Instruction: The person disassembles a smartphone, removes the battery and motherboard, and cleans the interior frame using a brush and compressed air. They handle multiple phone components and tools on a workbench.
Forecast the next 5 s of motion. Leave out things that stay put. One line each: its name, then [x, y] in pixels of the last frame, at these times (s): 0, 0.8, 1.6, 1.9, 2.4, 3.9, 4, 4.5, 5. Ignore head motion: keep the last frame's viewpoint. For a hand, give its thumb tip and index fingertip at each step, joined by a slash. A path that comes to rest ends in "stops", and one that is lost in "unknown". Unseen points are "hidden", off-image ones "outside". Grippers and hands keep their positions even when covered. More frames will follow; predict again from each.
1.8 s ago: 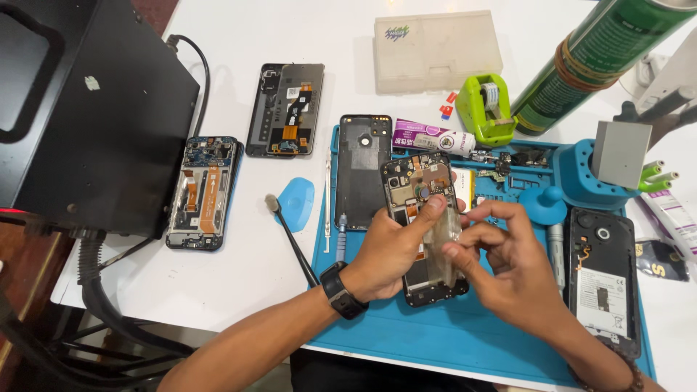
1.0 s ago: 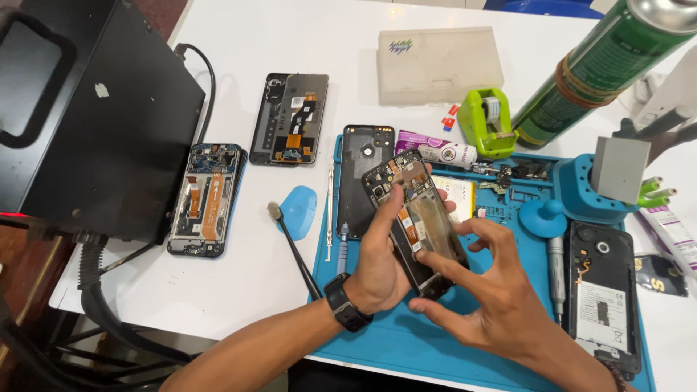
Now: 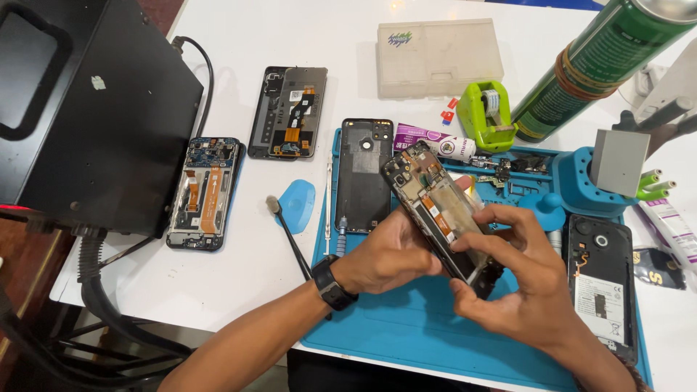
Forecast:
phone mid-frame chassis: [441, 218] [446, 214] [452, 220] [453, 212] [437, 210] [414, 291] stops
silver-backed display panel with orange flex cable: hidden [406, 203] [420, 235] [401, 200] hidden hidden hidden hidden hidden
thin metal pry tool: [329, 205] [329, 205] [329, 205] [329, 205] [329, 205] [329, 205] [329, 205] [312, 205] [319, 198]
black phone back cover: [365, 174] [365, 174] [365, 174] [365, 174] [365, 174] [365, 174] [365, 174] [347, 167] [354, 171]
left hand: [445, 260]/[459, 178] [454, 263]/[464, 209] [457, 263]/[461, 206] [441, 258]/[453, 202] [441, 229]/[452, 194] [323, 221]/[314, 223] [323, 218]/[309, 228] [320, 204]/[311, 212] [322, 198]/[317, 196]
right hand: [457, 283]/[458, 241] [474, 274]/[481, 232] [462, 280]/[491, 193] [454, 280]/[492, 194] [457, 276]/[489, 192] [405, 250]/[404, 239] [401, 253]/[399, 243] [424, 255]/[423, 242] [373, 239]/[363, 225]

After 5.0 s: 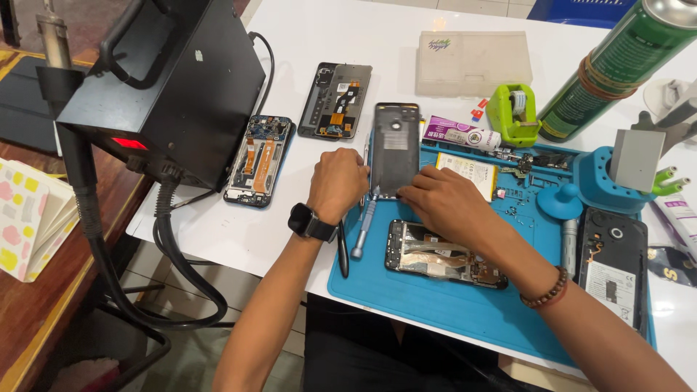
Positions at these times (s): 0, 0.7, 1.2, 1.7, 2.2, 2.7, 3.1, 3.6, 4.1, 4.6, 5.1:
phone mid-frame chassis: [445, 255] [445, 255] [476, 250] [476, 250] [476, 252] [455, 254] [455, 254] [455, 254] [452, 256] [463, 256] [486, 227]
thin metal pry tool: [366, 163] [485, 180] [571, 223] [570, 221] [563, 232] [547, 195] [384, 148] [374, 152] stops
black phone back cover: [395, 149] [413, 138] stops
left hand: [366, 169]/[361, 168] [481, 194]/[479, 189] [458, 285]/[469, 219] [460, 282]/[468, 219] [460, 284]/[467, 218] [496, 216]/[507, 201] [378, 163]/[372, 163] [376, 158]/[358, 156] [440, 215]/[446, 213] [436, 268]/[447, 214] [454, 250]/[471, 185]
right hand: [409, 205]/[402, 192] [497, 171]/[483, 171] [586, 207]/[584, 202] [575, 207]/[581, 200] [583, 217]/[576, 221] [556, 182]/[554, 179] [485, 234]/[470, 221] [485, 243]/[471, 230] [476, 231]/[466, 220] [478, 220]/[474, 209] [550, 171]/[532, 162]

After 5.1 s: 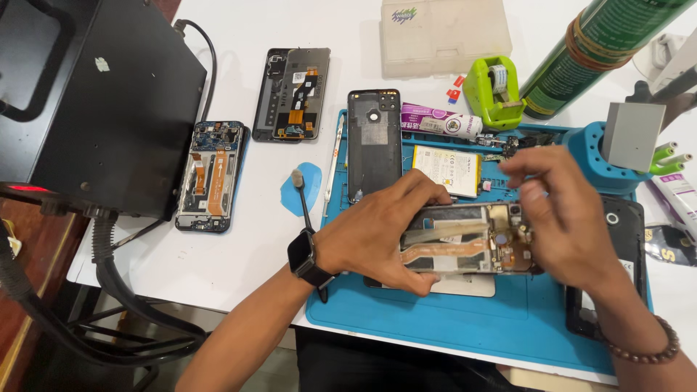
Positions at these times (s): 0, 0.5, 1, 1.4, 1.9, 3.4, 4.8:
phone mid-frame chassis: [463, 240] [458, 201] [464, 207] [465, 206] [458, 205] [442, 225] [435, 235]
left hand: [428, 281]/[442, 201] [427, 254]/[436, 162] [448, 255]/[486, 184] [447, 258]/[487, 189] [452, 255]/[488, 191] [420, 247]/[464, 163] [423, 183]/[468, 178]
right hand: [528, 185]/[508, 171] [525, 218]/[482, 186] [504, 199]/[477, 185] [502, 204]/[478, 190] [508, 197]/[493, 184] [495, 210]/[505, 159] [459, 255]/[434, 207]

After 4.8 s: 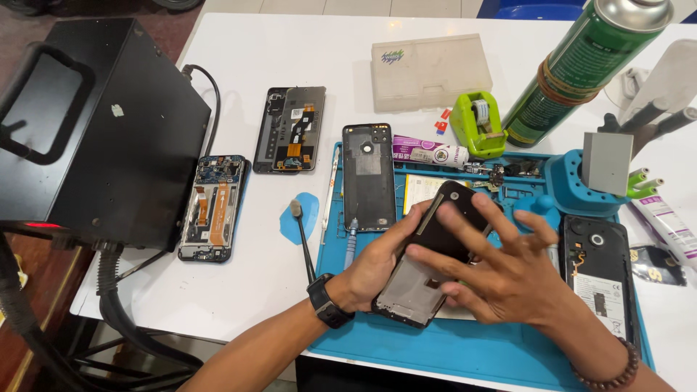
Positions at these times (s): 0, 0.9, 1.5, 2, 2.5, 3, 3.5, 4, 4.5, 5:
phone mid-frame chassis: [430, 256] [421, 227] [416, 227] [417, 225] [412, 218] [410, 219] [432, 241] [436, 253] [436, 255] [434, 242]
left hand: [414, 206]/[457, 200] [382, 187]/[425, 179] [381, 180]/[444, 189] [378, 182]/[443, 187] [366, 180]/[431, 175] [361, 182]/[430, 177] [391, 196]/[453, 193] [406, 208]/[459, 203] [412, 210]/[460, 202] [432, 238]/[443, 190]
right hand: [450, 274]/[425, 229] [435, 282]/[417, 232] [427, 317]/[395, 288] [424, 314]/[402, 297] [424, 308]/[427, 304] [420, 306]/[428, 292] [506, 224]/[515, 192] [504, 217]/[499, 206] [501, 216]/[499, 212] [513, 203]/[498, 203]

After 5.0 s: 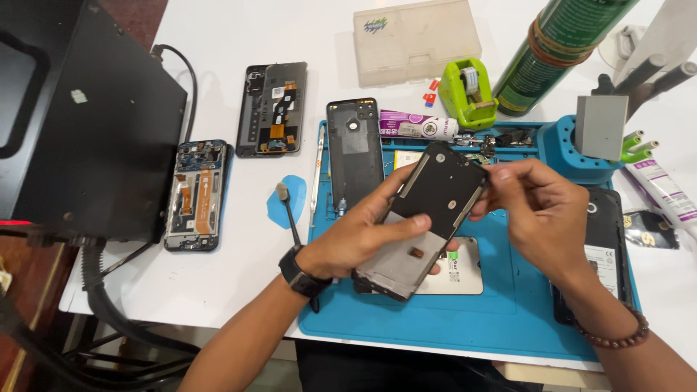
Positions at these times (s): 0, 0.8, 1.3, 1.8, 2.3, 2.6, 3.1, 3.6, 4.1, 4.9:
phone mid-frame chassis: [421, 221] [379, 154] [391, 168] [400, 167] [404, 170] [396, 165] [389, 162] [370, 145] [313, 124] [301, 72]
green aerosol spray can: [559, 44] [559, 44] [618, 140] [543, 323] [630, 310] [647, 322] [643, 106] [544, 36] [560, 40] [560, 40]
black toothbrush: [294, 229] [294, 229] [294, 229] [294, 229] [294, 229] [294, 229] [294, 229] [294, 229] [294, 229] [434, 153]
left hand: [419, 217]/[429, 166] [329, 116]/[402, 105] [342, 131]/[410, 112] [353, 137]/[402, 108] [361, 141]/[417, 120] [351, 135]/[424, 128] [340, 132]/[410, 117] [317, 116]/[393, 100] [252, 98]/[335, 74] [221, 50]/[318, 16]
right hand: [501, 175]/[486, 177] [535, 38]/outside [578, 161]/outside [505, 312]/[527, 236] [540, 310]/[602, 219] [563, 304]/[574, 232] [650, 117]/outside outside [433, 209]/[431, 194] [446, 213]/[448, 196]

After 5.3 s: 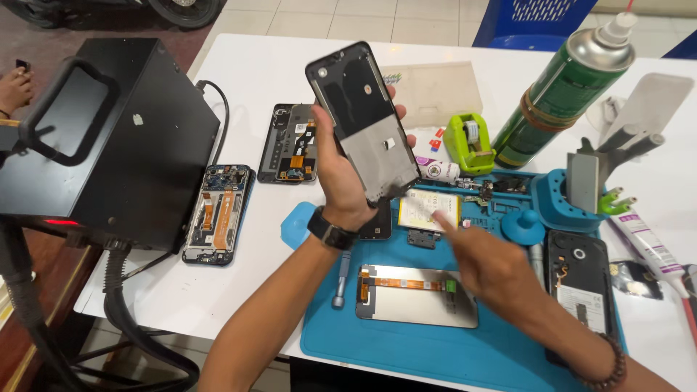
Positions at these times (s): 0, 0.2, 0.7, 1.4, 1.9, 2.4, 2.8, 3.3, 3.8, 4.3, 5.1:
phone mid-frame chassis: [363, 122] [364, 139] [404, 187] [426, 230] [421, 227] [408, 215] [403, 205] [426, 217] [419, 218] [414, 208] [403, 197]
black toothbrush: [423, 208] [432, 216] [445, 208] [463, 198] [473, 180] [489, 183] [473, 183] [443, 224] [430, 255] [431, 241] [424, 264]
left hand: [309, 109]/[377, 82] [313, 129]/[378, 106] [369, 150]/[428, 158] [401, 174]/[451, 191] [403, 176]/[446, 187] [388, 167]/[427, 167] [382, 158]/[426, 157] [389, 170]/[437, 173] [371, 167]/[439, 170] [390, 165]/[435, 172] [377, 153]/[428, 159]
right hand: [456, 246]/[440, 214] [467, 254]/[448, 218] [512, 237]/[475, 217] [504, 239]/[473, 214] [514, 217]/[485, 190] [529, 215]/[506, 185] [513, 221]/[491, 195] [474, 255]/[446, 235] [481, 268]/[441, 243] [478, 276]/[441, 250] [470, 283]/[432, 256]

